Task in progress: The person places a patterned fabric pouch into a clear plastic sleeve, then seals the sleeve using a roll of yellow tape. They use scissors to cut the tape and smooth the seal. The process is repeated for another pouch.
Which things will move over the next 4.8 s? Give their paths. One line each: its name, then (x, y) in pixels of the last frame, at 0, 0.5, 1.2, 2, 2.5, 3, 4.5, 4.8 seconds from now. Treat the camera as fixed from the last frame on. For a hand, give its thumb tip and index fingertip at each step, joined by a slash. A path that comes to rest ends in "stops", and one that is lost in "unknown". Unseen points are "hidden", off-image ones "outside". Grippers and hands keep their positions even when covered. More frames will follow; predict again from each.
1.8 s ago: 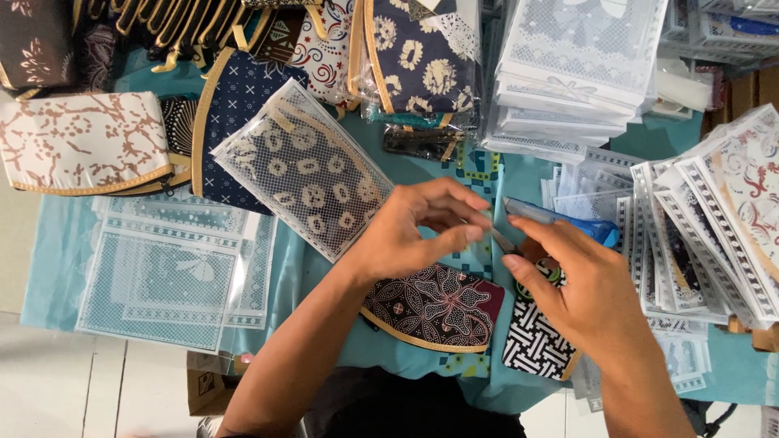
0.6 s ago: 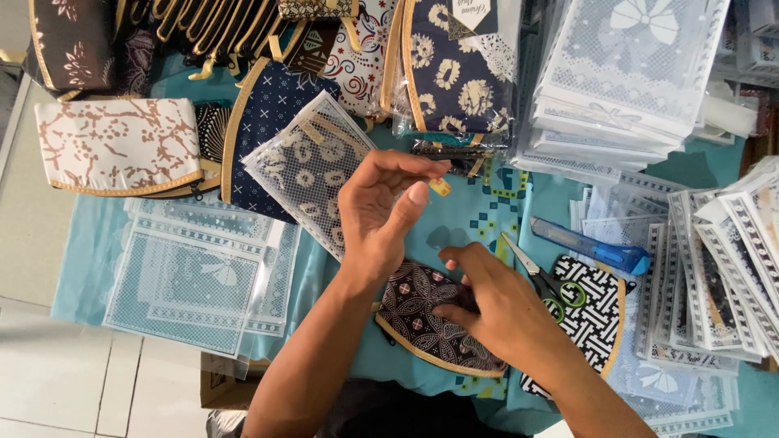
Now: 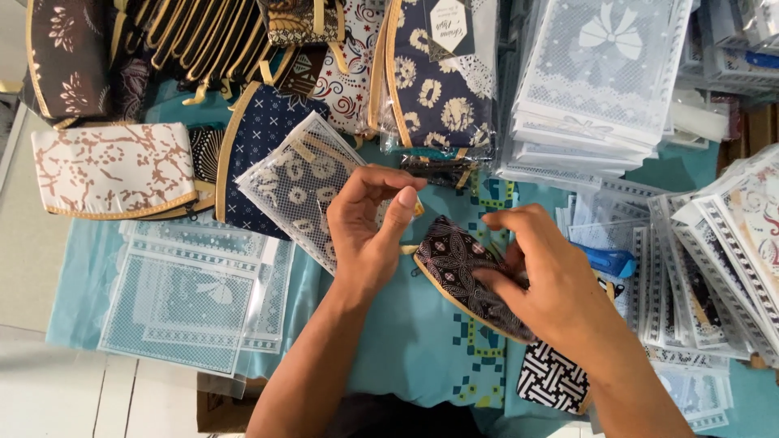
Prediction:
dark maroon floral fabric pouch: (477, 277) (492, 275) (492, 275) (481, 280) (615, 218) (690, 115) (656, 100) (646, 100)
clear lace-print plastic sleeve: (605, 51) (615, 50) (639, 98) (435, 209) (459, 224) (489, 256) stops
left hand: (409, 190)/(409, 187) (439, 207)/(439, 208) (444, 213)/(451, 196) (356, 173)/(399, 157) (389, 201)/(418, 190) (432, 223)/(452, 215) (448, 241)/(449, 205) (442, 237)/(449, 222)
right hand: (482, 274)/(486, 224) (601, 116)/(701, 64) (672, 210)/outside (484, 265)/(502, 209) (646, 242)/(697, 216) (709, 189)/(709, 247) (671, 155)/(754, 77) (670, 148)/(696, 103)

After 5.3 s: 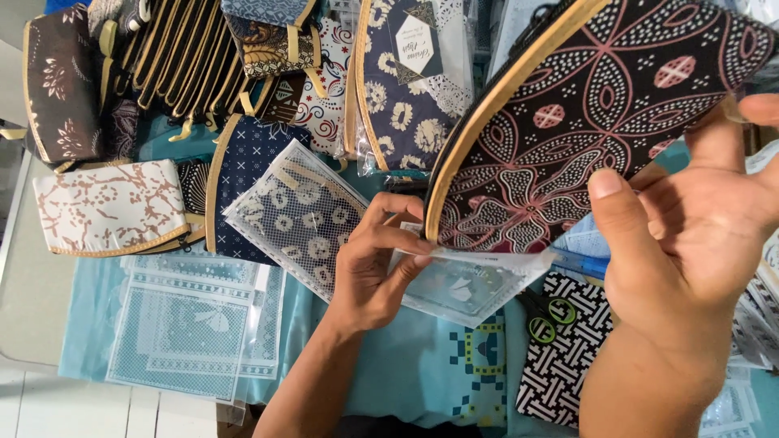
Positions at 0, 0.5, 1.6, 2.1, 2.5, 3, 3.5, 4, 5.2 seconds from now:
dark maroon floral fabric pouch: (578, 122) (495, 186) (467, 291) (478, 280) (481, 271) (484, 265) (476, 266) (520, 286) (498, 244)
clear lace-print plastic sleeve: (469, 280) (460, 277) (467, 288) (481, 273) (481, 263) (484, 263) (480, 263) (505, 286) (495, 253)
small yellow tape roll: hidden hidden hidden hidden (424, 225) (407, 226) (413, 220) (422, 227) hidden
left hand: (425, 251)/(427, 250) (426, 250)/(421, 239) (431, 268)/(416, 261) (443, 264)/(442, 244) (501, 257)/(466, 239) (462, 245)/(449, 240) (466, 252)/(473, 209) (479, 247)/(491, 212) (470, 244)/(458, 204)
right hand: (602, 164)/(729, 121) (528, 224)/(610, 163) (505, 283)/(543, 256) (532, 275)/(566, 227) (552, 253)/(580, 221) (538, 256)/(555, 225) (517, 285)/(543, 235) (574, 280)/(568, 285) (549, 252)/(580, 241)

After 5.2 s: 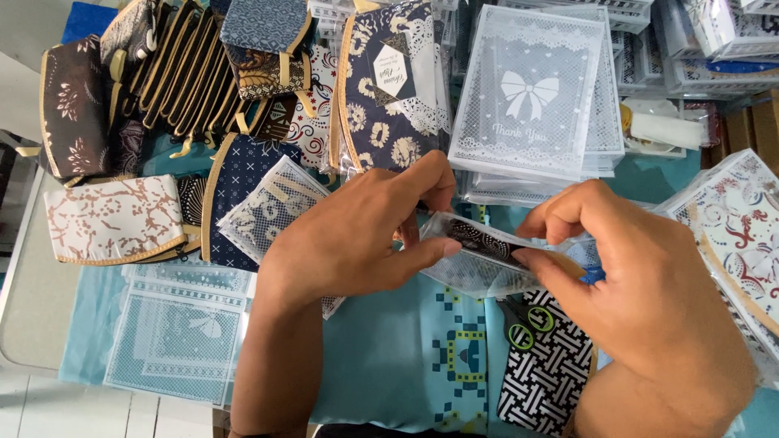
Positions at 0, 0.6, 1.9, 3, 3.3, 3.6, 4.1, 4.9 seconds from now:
left hand: (454, 249)/(442, 211) (462, 256)/(443, 220) (463, 253)/(452, 235) (464, 250)/(454, 239) (465, 249)/(448, 241) (462, 252)/(444, 244) (476, 274)/(473, 239) (450, 247)/(460, 243)
right hand: (533, 258)/(561, 246) (495, 288)/(525, 259) (505, 282)/(540, 273) (498, 301)/(542, 266) (519, 296)/(561, 268) (526, 291)/(567, 262) (537, 289)/(555, 259) (544, 266)/(568, 243)

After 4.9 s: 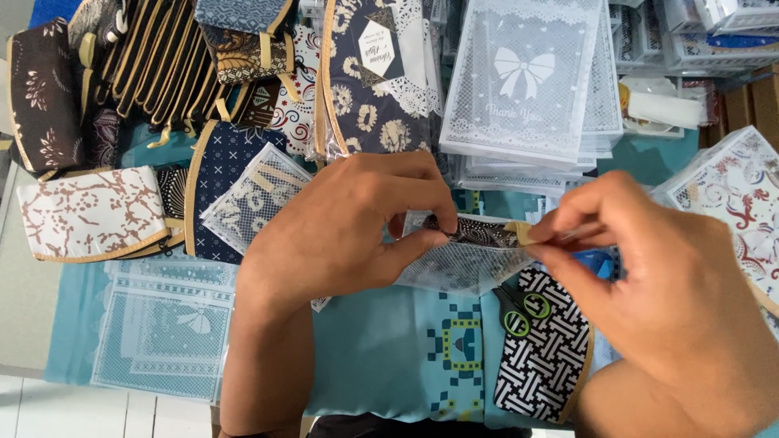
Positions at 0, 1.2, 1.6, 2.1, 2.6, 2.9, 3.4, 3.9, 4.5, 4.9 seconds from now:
dark maroon floral fabric pouch: (475, 243) (476, 254) (476, 248) (483, 248) (474, 246) (471, 249) (470, 254) (468, 257) (458, 256) (460, 254)
left hand: (441, 237)/(451, 233) (446, 250)/(453, 251) (443, 239)/(449, 237) (443, 243)/(452, 237) (439, 220)/(464, 201) (445, 214)/(453, 215) (437, 205)/(420, 233) (459, 237)/(440, 231) (404, 208)/(407, 242) (399, 208)/(399, 241)
right hand: (538, 254)/(563, 230) (511, 237)/(549, 234) (547, 251)/(584, 232) (552, 258)/(605, 235) (526, 238)/(570, 236) (509, 234)/(552, 236) (486, 238)/(521, 234) (489, 239)/(521, 217) (485, 246)/(485, 228) (487, 226)/(480, 215)

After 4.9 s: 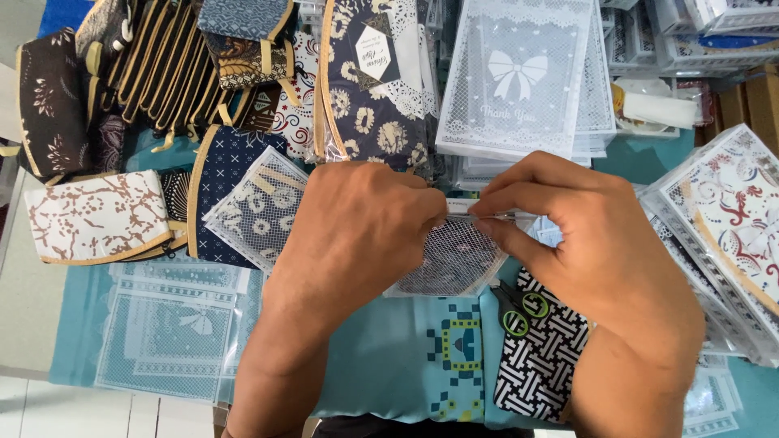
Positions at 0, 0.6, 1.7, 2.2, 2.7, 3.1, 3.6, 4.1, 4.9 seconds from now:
dark maroon floral fabric pouch: (453, 253) (455, 254) (454, 259) (476, 251) stops
small yellow tape roll: hidden hidden hidden (458, 217) (466, 222) (478, 227) (478, 238) (496, 247) (503, 245)
left hand: (395, 209)/(394, 242) (400, 206)/(399, 243) (441, 201)/(428, 224) (477, 279)/(491, 155) (507, 302)/(485, 121) (518, 276)/(493, 124) (487, 228)/(540, 151) (498, 233)/(554, 167) (513, 273)/(541, 152)
right hand: (480, 226)/(474, 216) (474, 223)/(469, 214) (475, 226)/(476, 207) (457, 246)/(480, 193) (462, 252)/(472, 202) (475, 249)/(473, 219) (511, 198)/(504, 177) (518, 199)/(540, 215) (552, 191)/(562, 195)

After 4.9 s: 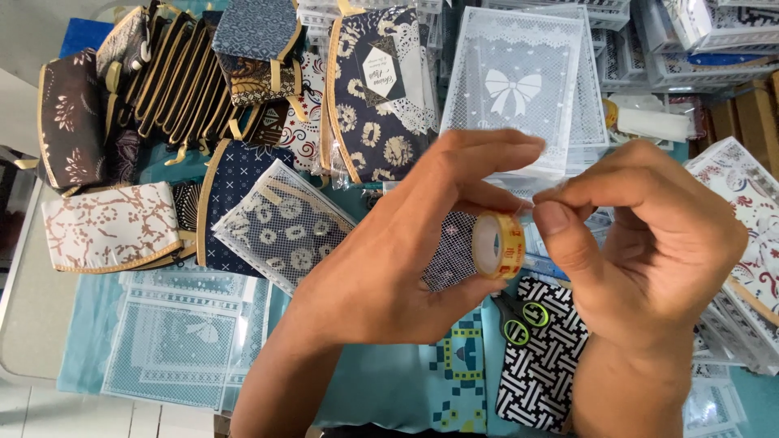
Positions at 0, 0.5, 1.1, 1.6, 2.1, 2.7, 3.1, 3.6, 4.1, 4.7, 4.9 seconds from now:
small yellow tape roll: (498, 245) (501, 250) (515, 242) (516, 255) (523, 329) (506, 365) (506, 376) (510, 387) (499, 377) (495, 370) (504, 379)
scissors with green and black handles: (516, 315) (516, 315) (516, 315) (541, 312) (624, 359) (592, 402) (592, 404) (597, 408) (592, 389) (559, 343) (580, 346)
left hand: (507, 271)/(529, 157) (505, 275)/(534, 172) (520, 255)/(504, 136) (531, 267)/(525, 141) (526, 344)/(584, 218) (502, 394)/(598, 256) (513, 415)/(601, 266) (517, 424)/(619, 285) (506, 405)/(603, 271) (505, 398)/(594, 257) (513, 406)/(610, 270)
right hand: (542, 195)/(553, 199) (558, 177)/(568, 199) (609, 320)/(634, 284) (545, 332)/(552, 316) (607, 395)/(606, 343) outside/(544, 374) outside/(547, 382) outside/(547, 391) (568, 420)/(559, 374) (555, 324)/(568, 322) (577, 336)/(632, 324)

